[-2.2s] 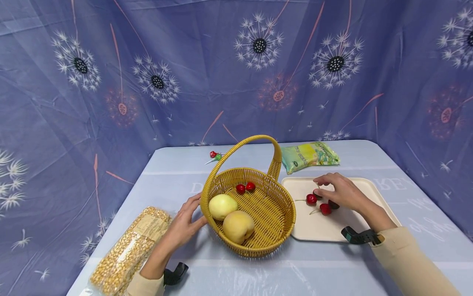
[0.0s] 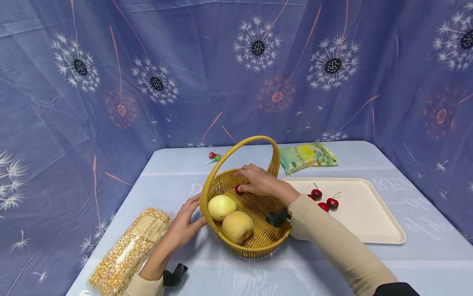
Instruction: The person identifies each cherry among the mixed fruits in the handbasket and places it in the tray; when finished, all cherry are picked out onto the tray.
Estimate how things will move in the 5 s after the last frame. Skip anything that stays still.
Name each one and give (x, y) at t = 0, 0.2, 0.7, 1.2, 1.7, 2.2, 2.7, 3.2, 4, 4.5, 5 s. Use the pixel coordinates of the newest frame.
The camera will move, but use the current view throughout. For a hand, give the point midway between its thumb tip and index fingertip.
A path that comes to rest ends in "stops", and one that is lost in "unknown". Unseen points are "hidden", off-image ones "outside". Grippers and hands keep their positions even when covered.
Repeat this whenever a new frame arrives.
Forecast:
red cherry: (239, 190) (239, 190) (240, 189) (242, 192) (243, 194) (240, 189) (245, 183) (260, 180) (307, 187) (318, 194) (320, 196)
right hand: (235, 184) (235, 186) (237, 193) (240, 198) (240, 199) (238, 192) (242, 187) (259, 183) (308, 189) (319, 194) (321, 198)

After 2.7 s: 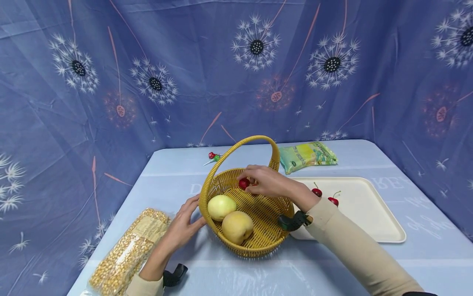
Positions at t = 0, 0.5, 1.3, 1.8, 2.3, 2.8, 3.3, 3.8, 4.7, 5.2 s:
red cherry: (244, 183) (259, 180) (307, 187) (318, 193) (320, 196) (320, 197) hidden hidden hidden hidden
right hand: (241, 187) (258, 183) (307, 188) (318, 193) (321, 197) (321, 196) (315, 192) (296, 186) (257, 184) (248, 185)

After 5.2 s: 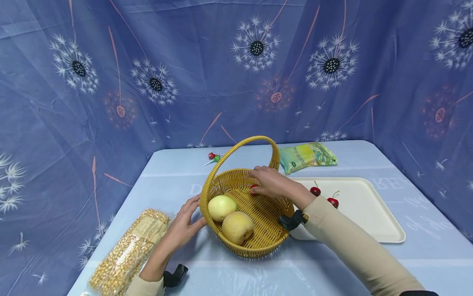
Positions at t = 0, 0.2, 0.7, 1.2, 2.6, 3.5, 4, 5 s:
red cherry: (253, 188) (253, 188) (252, 190) (250, 195) (247, 192) (274, 182) (298, 179) (316, 190)
right hand: (248, 185) (246, 187) (247, 192) (246, 200) (243, 197) (271, 187) (296, 182) (316, 191)

